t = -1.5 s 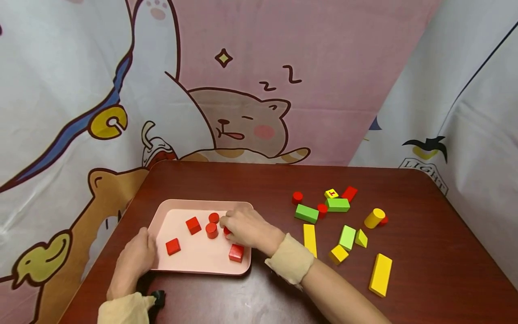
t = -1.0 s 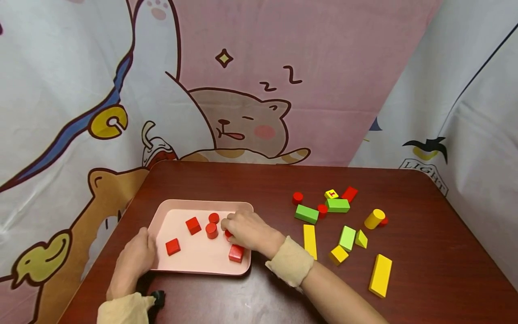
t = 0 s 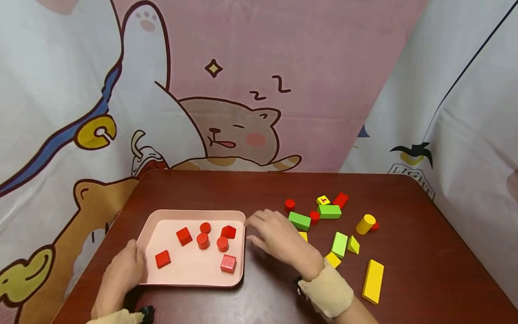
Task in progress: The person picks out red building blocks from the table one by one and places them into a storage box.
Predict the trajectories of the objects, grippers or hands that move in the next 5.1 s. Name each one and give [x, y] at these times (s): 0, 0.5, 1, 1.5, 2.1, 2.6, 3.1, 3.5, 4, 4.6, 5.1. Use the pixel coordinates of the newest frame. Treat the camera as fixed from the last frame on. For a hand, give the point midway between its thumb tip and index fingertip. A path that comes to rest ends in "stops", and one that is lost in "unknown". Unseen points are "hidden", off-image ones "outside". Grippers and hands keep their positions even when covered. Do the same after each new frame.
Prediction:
red cylinder block: [315, 217] [315, 217] [315, 217] [315, 216] [313, 216] [313, 217] [316, 217] [312, 218] [292, 221] [260, 225] [230, 240]
right hand: [250, 232] [289, 228] [311, 224] [315, 219] [313, 218] [314, 220] [316, 220] [311, 222] [292, 224] [260, 227] [230, 244]

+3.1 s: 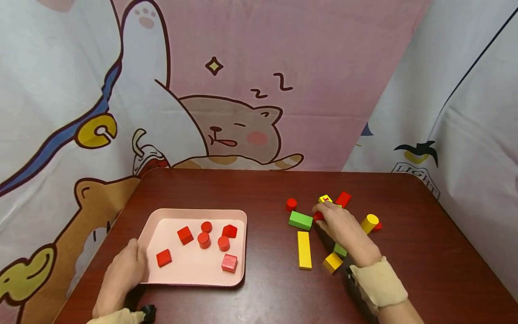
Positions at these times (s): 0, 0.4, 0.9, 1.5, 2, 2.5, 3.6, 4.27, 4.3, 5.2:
red cylinder block: [318, 217] [314, 218] [293, 221] [261, 225] [230, 240] [208, 248] [182, 257] stops
right hand: [318, 220] [313, 221] [294, 224] [261, 227] [230, 244] [209, 249] [188, 254] stops

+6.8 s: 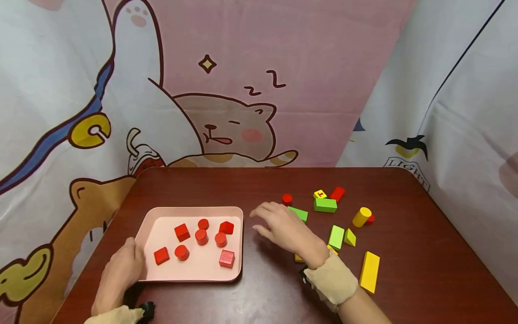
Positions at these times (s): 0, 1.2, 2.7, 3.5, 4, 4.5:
red cylinder block: [287, 200] [284, 199] [280, 194] [251, 209] [226, 214] [199, 238]
right hand: [254, 223] [285, 200] [279, 197] [250, 210] [225, 215] [201, 239]

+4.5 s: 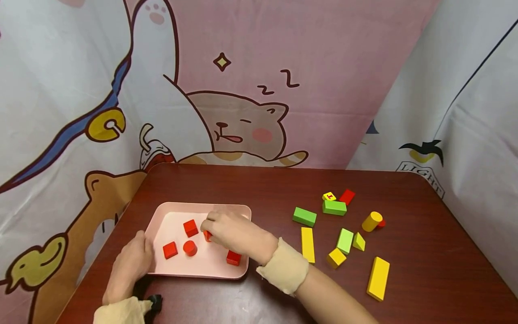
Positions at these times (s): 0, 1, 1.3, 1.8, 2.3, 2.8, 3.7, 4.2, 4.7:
red cylinder block: [208, 235] [208, 259] [209, 260] [211, 254] stops
right hand: [210, 235] [209, 257] [210, 257] [217, 250] [251, 238] [303, 232] [389, 228] [385, 222] [386, 225]

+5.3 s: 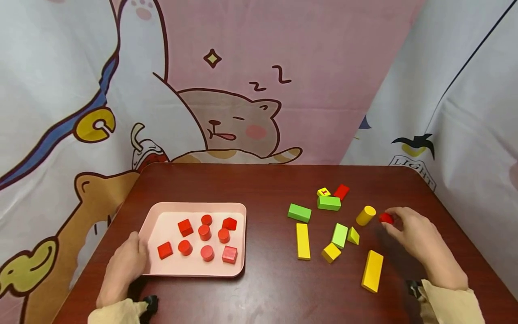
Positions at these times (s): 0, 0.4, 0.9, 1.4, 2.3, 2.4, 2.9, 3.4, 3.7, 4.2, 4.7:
red cylinder block: [386, 219] [378, 223] [349, 229] [321, 232] [261, 237] [253, 238] [212, 243] [186, 254] [187, 263] stops
right hand: [388, 222] [380, 225] [351, 232] [324, 236] [262, 240] [254, 241] [214, 245] [193, 254] [194, 258] stops

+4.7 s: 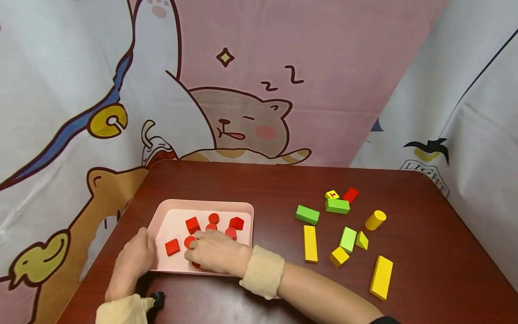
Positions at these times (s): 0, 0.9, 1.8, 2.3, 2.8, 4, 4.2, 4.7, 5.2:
red rectangular block: [350, 195] [350, 195] [350, 195] [350, 195] [350, 195] [351, 196] [352, 196] [355, 194] [340, 200]
right hand: [201, 259] [220, 254] [306, 214] [331, 208] [354, 199] [353, 197] [355, 195] [355, 195] [337, 203]

